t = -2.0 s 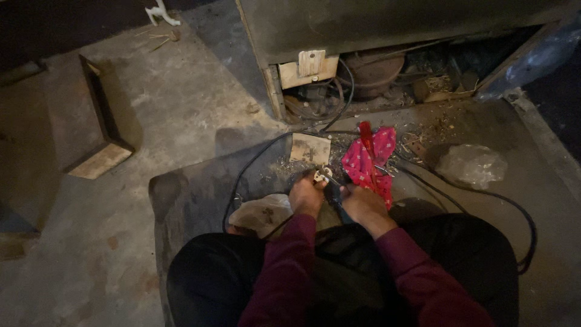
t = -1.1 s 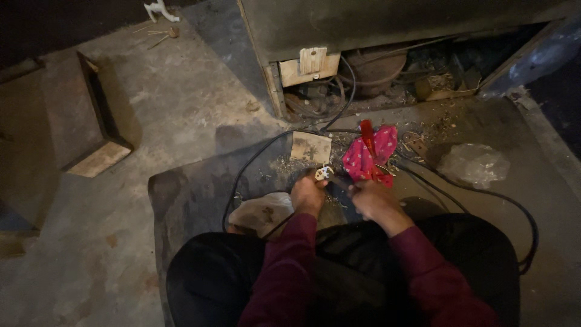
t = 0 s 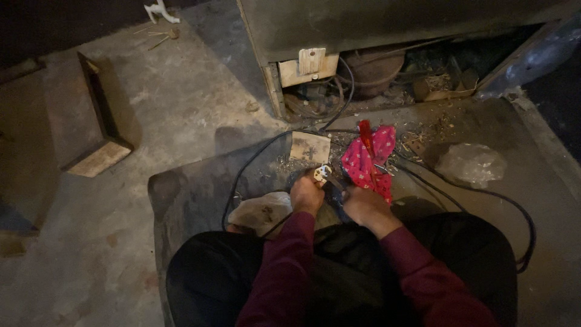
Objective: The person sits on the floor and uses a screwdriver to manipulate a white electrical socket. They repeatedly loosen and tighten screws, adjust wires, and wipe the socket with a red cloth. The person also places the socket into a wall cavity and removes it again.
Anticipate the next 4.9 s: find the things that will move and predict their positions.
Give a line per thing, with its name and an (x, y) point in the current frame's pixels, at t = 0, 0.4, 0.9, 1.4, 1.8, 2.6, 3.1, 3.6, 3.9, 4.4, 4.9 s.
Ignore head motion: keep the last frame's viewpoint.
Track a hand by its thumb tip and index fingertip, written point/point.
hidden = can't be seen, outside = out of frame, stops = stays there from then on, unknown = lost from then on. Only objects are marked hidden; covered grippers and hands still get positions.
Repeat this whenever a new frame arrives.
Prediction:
flat metal file tool: (334, 183) (335, 184) (341, 187) (340, 188) (340, 191) (346, 179) (343, 184) (343, 183) (344, 183) (344, 180) (344, 174)
left hand: (322, 187)/(317, 183) (323, 188)/(318, 176) (325, 187)/(312, 172) (326, 186)/(318, 173) (324, 187)/(319, 172) (323, 188)/(318, 176) (323, 188)/(318, 175) (323, 188)/(317, 176) (323, 186)/(319, 175) (323, 185)/(320, 174) (318, 179)/(316, 166)
right hand: (345, 195)/(350, 199) (342, 195)/(346, 198) (349, 199)/(355, 204) (352, 203)/(344, 196) (349, 201)/(346, 199) (352, 188)/(349, 184) (352, 193)/(348, 186) (353, 192)/(350, 188) (354, 193)/(353, 191) (354, 190)/(356, 188) (354, 186)/(353, 182)

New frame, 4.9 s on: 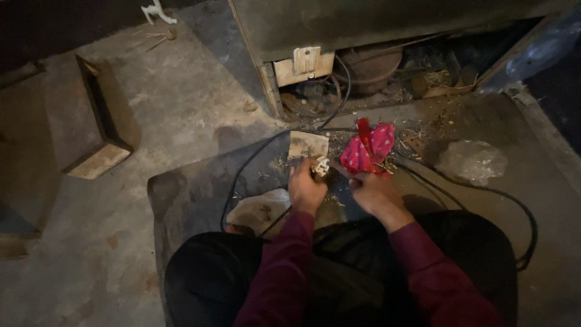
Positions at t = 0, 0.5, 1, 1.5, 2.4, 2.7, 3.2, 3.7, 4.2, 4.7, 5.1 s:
flat metal file tool: (343, 171) (340, 174) (335, 163) (330, 157) (329, 163) (331, 174) (353, 158) (331, 168) (330, 173) stops
left hand: (317, 176)/(315, 163) (322, 180)/(316, 157) (317, 182)/(304, 158) (317, 180)/(309, 165) (318, 179)/(311, 169) (318, 180)/(311, 169) (320, 176)/(307, 162) stops
right hand: (353, 183)/(352, 179) (348, 184)/(349, 181) (344, 176)/(343, 169) (342, 174)/(341, 162) (342, 179)/(341, 170) (345, 198)/(345, 194) (355, 172)/(354, 163) (340, 182)/(341, 177) (339, 188)/(340, 184) (341, 188)/(344, 186) (338, 190)/(339, 189)

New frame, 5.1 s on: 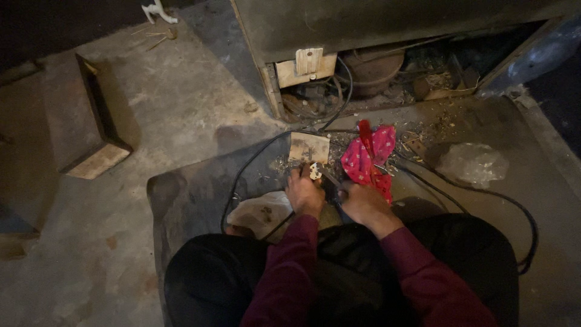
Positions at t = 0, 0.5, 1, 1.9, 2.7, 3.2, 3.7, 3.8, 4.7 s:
flat metal file tool: (331, 177) (330, 181) (331, 184) (345, 151) (367, 85) (354, 79) (361, 66) (359, 65) (358, 94)
red patterned cloth: (367, 161) (367, 161) (367, 161) (367, 161) (367, 161) (367, 161) (367, 161) (367, 161) (348, 186)
left hand: (320, 186)/(307, 165) (320, 187)/(308, 164) (319, 184)/(305, 166) (323, 179)/(319, 156) (331, 153)/(320, 119) (332, 152)/(320, 121) (334, 156)/(325, 125) (335, 158)/(326, 127) (318, 141)/(321, 141)
right hand: (340, 193)/(340, 192) (342, 194)/(345, 193) (339, 197)/(340, 197) (346, 169)/(345, 164) (371, 107)/(368, 99) (352, 95)/(351, 94) (376, 77)/(364, 77) (376, 67)/(364, 69) (352, 118)/(355, 116)

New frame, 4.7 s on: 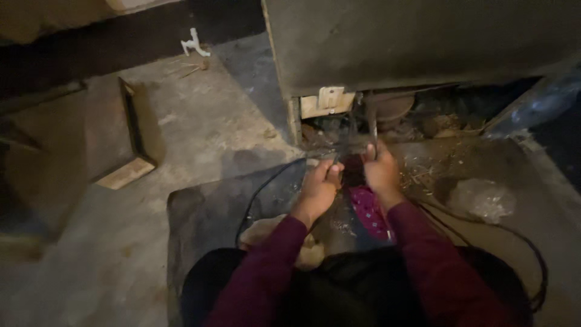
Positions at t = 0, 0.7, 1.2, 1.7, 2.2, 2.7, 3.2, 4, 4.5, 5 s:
flat metal file tool: (373, 127) (354, 183) (353, 178) (352, 190) (342, 215) (357, 186) (359, 187) (368, 181) (361, 178) (350, 198)
black power cable: (340, 154) (336, 166) (340, 167) (333, 171) (332, 172) (339, 172) (354, 178) (362, 178) (344, 170) (355, 178)
red patterned cloth: (368, 209) (349, 224) stops
left hand: (335, 167)/(338, 167) (328, 180)/(327, 166) (330, 188)/(330, 175) (325, 187)/(325, 175) (321, 197)/(323, 180) (330, 189)/(331, 185) (342, 194)/(342, 193) (347, 200)/(349, 196) (334, 182)/(331, 178) (344, 182)/(341, 176)
right hand: (367, 148)/(370, 147) (361, 197)/(355, 199) (361, 194)/(356, 193) (359, 201)/(359, 201) (358, 235)/(352, 225) (361, 198)/(357, 195) (349, 197)/(349, 196) (363, 185)/(359, 187) (358, 192)/(353, 192) (337, 206)/(338, 197)

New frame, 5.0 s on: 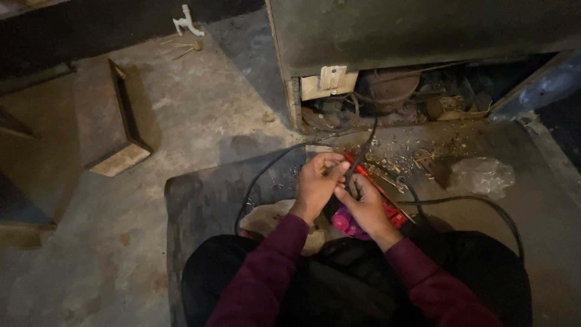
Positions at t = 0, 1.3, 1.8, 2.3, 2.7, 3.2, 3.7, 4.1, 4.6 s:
flat metal file tool: (352, 182) (349, 178) (350, 188) (351, 188) (356, 188) (355, 204) (343, 191) (352, 166) (353, 173)
black power cable: (357, 162) (308, 150) (310, 161) (294, 161) (290, 159) stops
left hand: (346, 166)/(342, 160) (312, 149)/(319, 154) (321, 186)/(306, 171) (326, 189)/(316, 198) (329, 202)/(317, 180) (326, 198)/(315, 185) (325, 198)/(319, 184) stops
right hand: (339, 190)/(340, 180) (349, 192)/(350, 186) (361, 193)/(362, 190) (361, 195)/(361, 187) (362, 179)/(364, 176) (370, 213)/(366, 213) (352, 204)/(352, 201) (358, 185)/(359, 181) (360, 203)/(360, 184)

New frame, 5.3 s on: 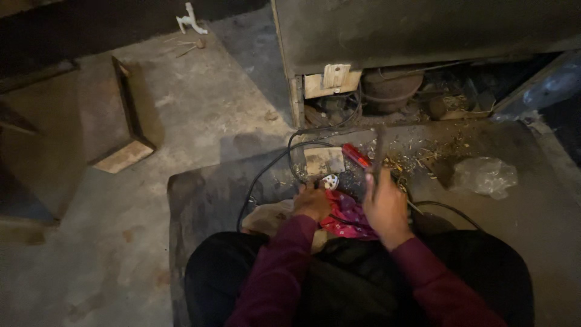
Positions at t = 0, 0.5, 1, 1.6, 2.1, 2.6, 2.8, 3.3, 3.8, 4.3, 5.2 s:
flat metal file tool: (378, 154) (361, 167) (342, 177) (357, 173) (353, 186) (357, 169) (341, 179) (344, 187) (350, 182) (339, 186) (344, 172)
left hand: (324, 203)/(322, 186) (328, 191)/(318, 184) (328, 202)/(322, 204) (321, 194)/(317, 176) (328, 193)/(317, 180) (328, 198)/(321, 180) (325, 191)/(319, 177) (330, 193)/(321, 179) (326, 199)/(318, 179) (328, 186)/(318, 179) (327, 186)/(320, 173)
right hand: (372, 184)/(375, 179) (365, 190)/(367, 185) (357, 202)/(358, 205) (361, 202)/(365, 192) (359, 208)/(364, 206) (359, 192)/(358, 186) (351, 200)/(358, 204) (350, 205)/(351, 205) (347, 190)/(347, 198) (347, 192)/(349, 206) (353, 188)/(351, 196)

